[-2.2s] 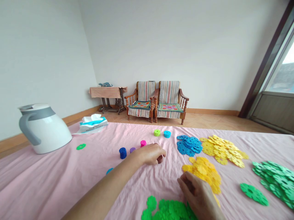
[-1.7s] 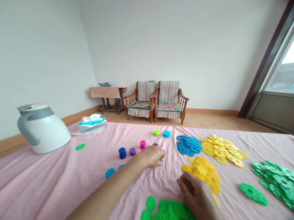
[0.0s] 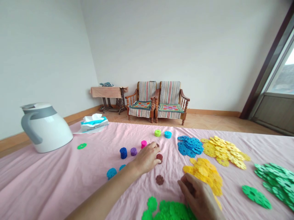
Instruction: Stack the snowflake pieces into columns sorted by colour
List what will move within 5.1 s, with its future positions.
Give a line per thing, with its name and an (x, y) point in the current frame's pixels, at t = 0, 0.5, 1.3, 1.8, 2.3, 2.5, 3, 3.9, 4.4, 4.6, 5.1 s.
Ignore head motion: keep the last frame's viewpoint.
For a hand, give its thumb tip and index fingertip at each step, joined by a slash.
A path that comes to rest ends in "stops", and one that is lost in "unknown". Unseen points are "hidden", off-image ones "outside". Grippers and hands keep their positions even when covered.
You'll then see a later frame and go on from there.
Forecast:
brown snowflake disc: (159, 180) (159, 180) (159, 180) (160, 181) (159, 154) (161, 156) stops
left hand: (161, 162)/(160, 157) (163, 163)/(163, 157) (158, 177)/(161, 172) (160, 189)/(162, 181) (160, 159)/(160, 154) (161, 159)/(161, 156) (159, 163)/(167, 157) (163, 165)/(164, 159) (161, 165)/(162, 162) stops

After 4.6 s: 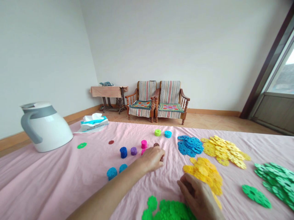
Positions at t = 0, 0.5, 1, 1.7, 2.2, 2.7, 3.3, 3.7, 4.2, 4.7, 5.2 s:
green snowflake disc: hidden hidden hidden hidden hidden hidden hidden hidden (158, 200) (151, 178) (149, 180)
left hand: (161, 164)/(162, 163) (161, 163)/(162, 162) (158, 169)/(162, 165) (147, 181)/(156, 163) (151, 172)/(151, 149) (153, 175)/(153, 149) (150, 175)/(154, 152) (142, 204)/(147, 219) (138, 195)/(146, 204) (139, 204)/(145, 214) (140, 206)/(144, 217)
right hand: (177, 181)/(184, 194) (178, 181)/(184, 194) (177, 182)/(184, 195) (173, 170)/(168, 156) (169, 168)/(165, 156) (168, 170)/(164, 157) (171, 168)/(166, 162) outside/(162, 211) (165, 200)/(165, 202) (158, 177)/(156, 178) (167, 180)/(167, 184)

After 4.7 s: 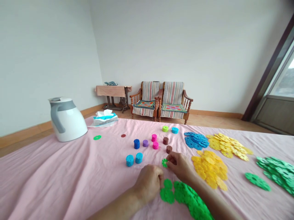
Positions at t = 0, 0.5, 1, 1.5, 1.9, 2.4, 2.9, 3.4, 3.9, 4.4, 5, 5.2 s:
green snowflake disc: (168, 184) (168, 184) (167, 184) (168, 184) (163, 161) (162, 164) (162, 164) (162, 164) hidden hidden hidden hidden
green snowflake disc: hidden hidden hidden hidden hidden hidden (179, 192) (167, 162) (162, 164) (162, 164) hidden hidden
green snowflake disc: hidden hidden hidden hidden hidden hidden hidden hidden hidden (179, 187) (162, 162) (162, 162)
right hand: (170, 164)/(168, 164) (178, 165)/(178, 168) (173, 187)/(167, 180) (175, 187)/(170, 184) (167, 159)/(166, 160) (169, 160)/(168, 162) (186, 203)/(177, 191) (168, 163)/(169, 166) (166, 162)/(165, 162) (185, 196)/(177, 186) (166, 160)/(167, 162) (167, 161)/(167, 163)

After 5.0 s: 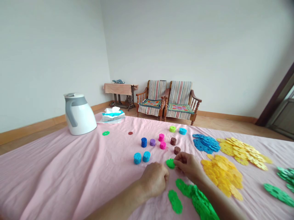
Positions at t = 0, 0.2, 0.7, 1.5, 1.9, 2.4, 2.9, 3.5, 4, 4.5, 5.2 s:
green snowflake disc: (186, 190) (186, 190) (186, 190) (186, 190) (186, 190) (186, 190) (183, 184) (183, 175) (175, 160) (171, 162) (170, 164)
left hand: (160, 182)/(166, 191) (160, 182)/(166, 191) (159, 171)/(168, 155) (157, 171)/(168, 161) (158, 170)/(168, 163) (157, 171)/(166, 167) (158, 174)/(166, 176) (158, 174)/(165, 176) (157, 171)/(166, 172) (157, 171)/(166, 170) (158, 171)/(169, 164)
right hand: (175, 161)/(176, 162) (175, 162)/(175, 164) (182, 164)/(180, 166) (177, 163)/(171, 157) (175, 168)/(167, 155) (180, 174)/(177, 171) (185, 188)/(179, 182) (184, 171)/(182, 173) (176, 159)/(177, 160) (171, 160)/(175, 161) (178, 165)/(174, 164)

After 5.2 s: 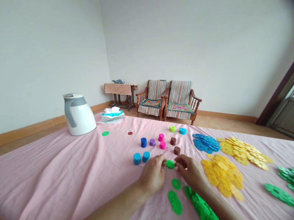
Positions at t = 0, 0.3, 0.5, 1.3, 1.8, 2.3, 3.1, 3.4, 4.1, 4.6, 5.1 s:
green snowflake disc: (176, 184) (176, 184) (176, 184) (176, 184) (176, 177) (170, 163) (170, 163) (170, 163) (170, 163) (170, 163) hidden
small bunch of green snowflake discs: (175, 202) (175, 202) (175, 202) (175, 202) (175, 202) (175, 202) (175, 202) (175, 202) (174, 200) (173, 170) (170, 163)
left hand: (158, 172)/(169, 164) (159, 172)/(170, 166) (159, 171)/(170, 165) (158, 171)/(168, 167) (158, 170)/(167, 167) (158, 170)/(168, 161) (159, 170)/(169, 154) (159, 170)/(170, 153) (160, 169)/(168, 154) (159, 169)/(168, 154) (164, 170)/(171, 157)
right hand: (177, 165)/(174, 164) (177, 165)/(173, 164) (177, 166)/(173, 164) (183, 186)/(177, 177) (180, 176)/(179, 176) (172, 161)/(174, 163) (180, 167)/(177, 163) (179, 167)/(176, 164) (184, 213)/(173, 195) (175, 170)/(178, 171) (173, 160)/(175, 163)

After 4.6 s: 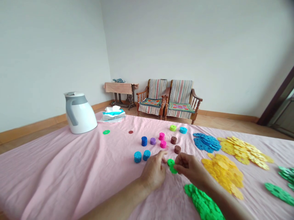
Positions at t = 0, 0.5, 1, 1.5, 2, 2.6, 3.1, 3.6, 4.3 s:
small bunch of green snowflake discs: (174, 169) (171, 162) (171, 161) (171, 162) (171, 162) (171, 162) (171, 162) hidden hidden
green snowflake disc: hidden hidden hidden hidden hidden (191, 176) (183, 159) (172, 161) (173, 160)
left hand: (159, 168)/(169, 153) (165, 169)/(171, 156) (165, 168)/(171, 157) (167, 167)/(171, 156) (166, 164)/(170, 154) (165, 163)/(170, 155) (165, 164)/(170, 158) (167, 167)/(173, 158) (167, 166)/(173, 158)
right hand: (175, 169)/(178, 170) (173, 159)/(175, 161) (174, 159)/(175, 161) (177, 163)/(176, 163) (199, 186)/(192, 180) (197, 179)/(195, 175) (183, 158)/(188, 163) (174, 158)/(175, 163) (175, 157)/(177, 159)

